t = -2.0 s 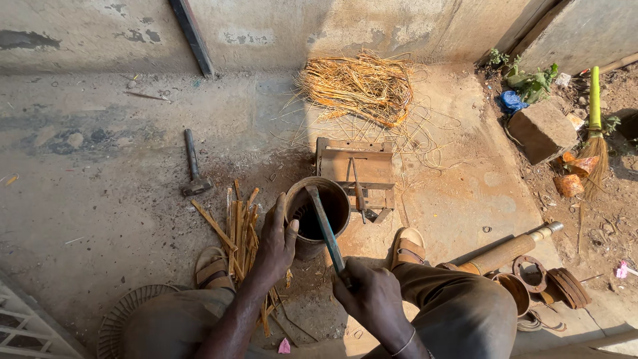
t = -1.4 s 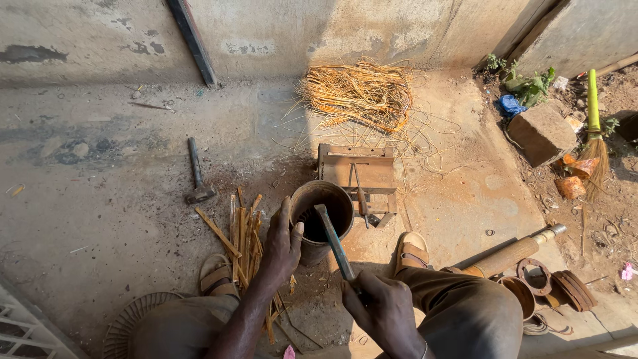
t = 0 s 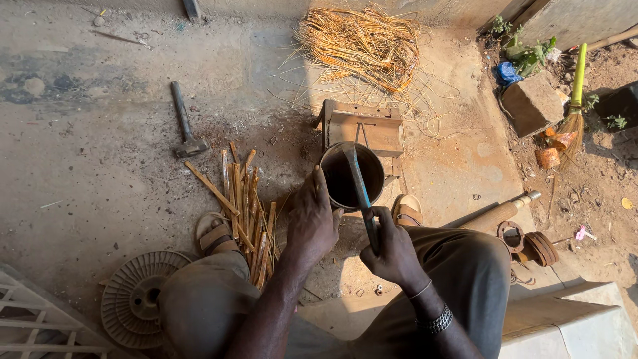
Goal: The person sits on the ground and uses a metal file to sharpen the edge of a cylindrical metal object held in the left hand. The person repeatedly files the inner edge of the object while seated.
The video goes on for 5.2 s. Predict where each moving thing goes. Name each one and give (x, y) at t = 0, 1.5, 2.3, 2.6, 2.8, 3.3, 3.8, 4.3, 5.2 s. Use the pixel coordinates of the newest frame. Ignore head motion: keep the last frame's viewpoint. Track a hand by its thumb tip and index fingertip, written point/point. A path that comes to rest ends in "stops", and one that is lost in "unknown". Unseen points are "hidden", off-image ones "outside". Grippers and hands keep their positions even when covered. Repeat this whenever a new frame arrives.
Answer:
rusty hollow metal cylinder: (352, 177) (351, 180) (350, 180) (351, 179) (351, 180) (350, 178) (345, 177) (343, 177) (338, 175)
blue metal chisel-like file: (363, 196) (362, 200) (358, 211) (362, 220) (366, 227) (359, 220) (359, 211) (354, 206) (360, 204)
left hand: (340, 214)/(313, 169) (342, 216)/(314, 170) (335, 217)/(311, 169) (330, 217)/(311, 169) (333, 216)/(310, 168) (332, 213)/(310, 166) (327, 215)/(307, 166) (322, 212)/(306, 161) (323, 205)/(301, 157)
right hand: (368, 245)/(371, 214) (373, 247)/(370, 213) (354, 252)/(357, 237) (365, 253)/(365, 241) (364, 249)/(363, 238) (349, 254)/(358, 230) (347, 241)/(357, 216) (343, 238)/(350, 213) (365, 238)/(367, 213)

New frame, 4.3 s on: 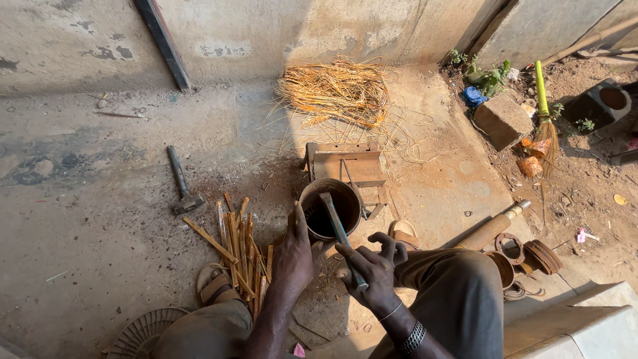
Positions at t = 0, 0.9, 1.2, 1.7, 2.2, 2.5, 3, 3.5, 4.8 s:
rusty hollow metal cylinder: (330, 211) (325, 210) (321, 210) (319, 210) (322, 210) (322, 211) (319, 212) (320, 212) (319, 203)
blue metal chisel-like file: (342, 237) (346, 234) (338, 227) (341, 231) (345, 239) (342, 231) (343, 245) (350, 255) (352, 240)
left hand: (316, 247)/(293, 201) (316, 240)/(288, 198) (313, 237)/(286, 192) (306, 165)/(304, 170) (306, 168)/(308, 168) (302, 169)/(303, 169) (298, 173)/(300, 170) (295, 176)/(299, 173) (291, 179)/(266, 168)
right hand: (336, 269)/(340, 245) (355, 266)/(353, 242) (355, 258)/(354, 242) (352, 277)/(363, 280) (358, 275)/(367, 279) (355, 276)/(365, 277) (351, 282)/(361, 287) (357, 280)/(366, 284) (363, 271)/(368, 272)

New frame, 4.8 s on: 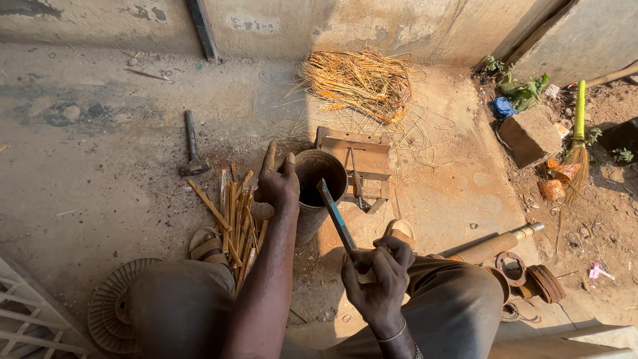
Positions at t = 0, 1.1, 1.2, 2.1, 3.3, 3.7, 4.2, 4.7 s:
blue metal chisel-like file: (339, 221) (339, 230) (331, 215) (339, 228) (337, 224) (334, 229) stops
left hand: (293, 155)/(270, 141) (299, 193)/(297, 171) (299, 199)/(291, 172) (305, 215)/(291, 175) stops
right hand: (344, 254)/(349, 256) (346, 251)/(351, 250) (338, 260)/(346, 258) (349, 255)/(356, 257) (350, 261)/(359, 258) (343, 270)/(351, 273) (344, 262)/(351, 265) (343, 256)/(352, 261)

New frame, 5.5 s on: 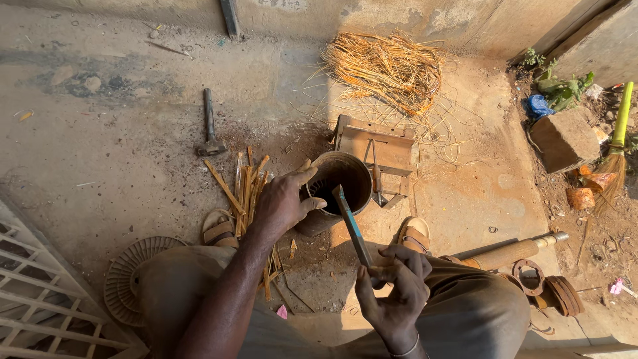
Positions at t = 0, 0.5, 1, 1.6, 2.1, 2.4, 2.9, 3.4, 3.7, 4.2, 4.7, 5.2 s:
blue metal chisel-like file: (355, 231) (353, 228) (352, 222) (359, 230) (359, 230) (353, 223) (356, 223) (359, 232) (354, 226) (357, 225) (352, 209) (354, 221)
right hand: (360, 261)/(369, 272) (358, 263)/(365, 270) (359, 263)/(366, 267) (377, 257)/(386, 268) (374, 257)/(392, 252) (368, 257)/(383, 248) (369, 254)/(383, 250) (367, 248)/(384, 253) (363, 246)/(375, 252) (371, 243)/(383, 251) (357, 243)/(364, 243) (362, 248)/(365, 243)

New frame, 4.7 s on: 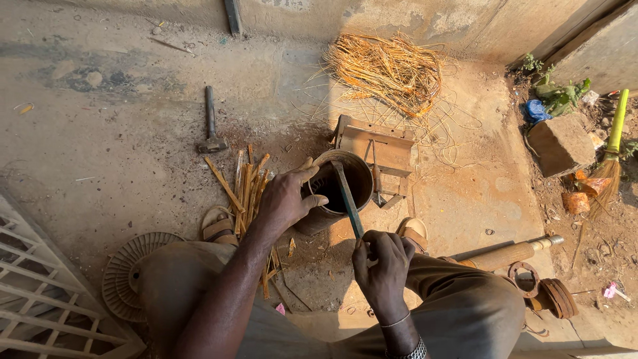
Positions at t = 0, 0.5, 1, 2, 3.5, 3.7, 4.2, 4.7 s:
right hand: (357, 241)/(364, 241) (361, 246)/(365, 241) (354, 245)/(364, 244) (353, 247)/(362, 255) (354, 245)/(363, 252) (349, 244)/(358, 251) (354, 245)/(362, 245) (352, 254)/(362, 259)

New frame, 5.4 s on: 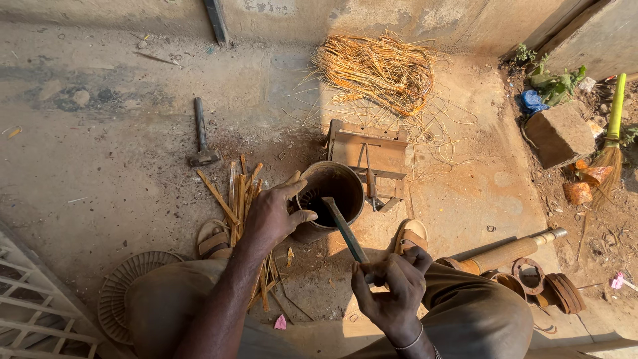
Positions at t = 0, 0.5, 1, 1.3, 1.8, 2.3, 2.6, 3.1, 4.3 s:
blue metal chisel-like file: (348, 236) (349, 235) (342, 226) (345, 233) (338, 227) (336, 220) (336, 219) (338, 222) (348, 224)
right hand: (354, 261)/(362, 270) (353, 263)/(361, 273) (346, 264)/(359, 273) (347, 260)/(361, 275) (339, 259)/(347, 258) (341, 260)/(349, 264) (343, 258)/(351, 266) (343, 252)/(347, 252) (351, 246)/(356, 246)

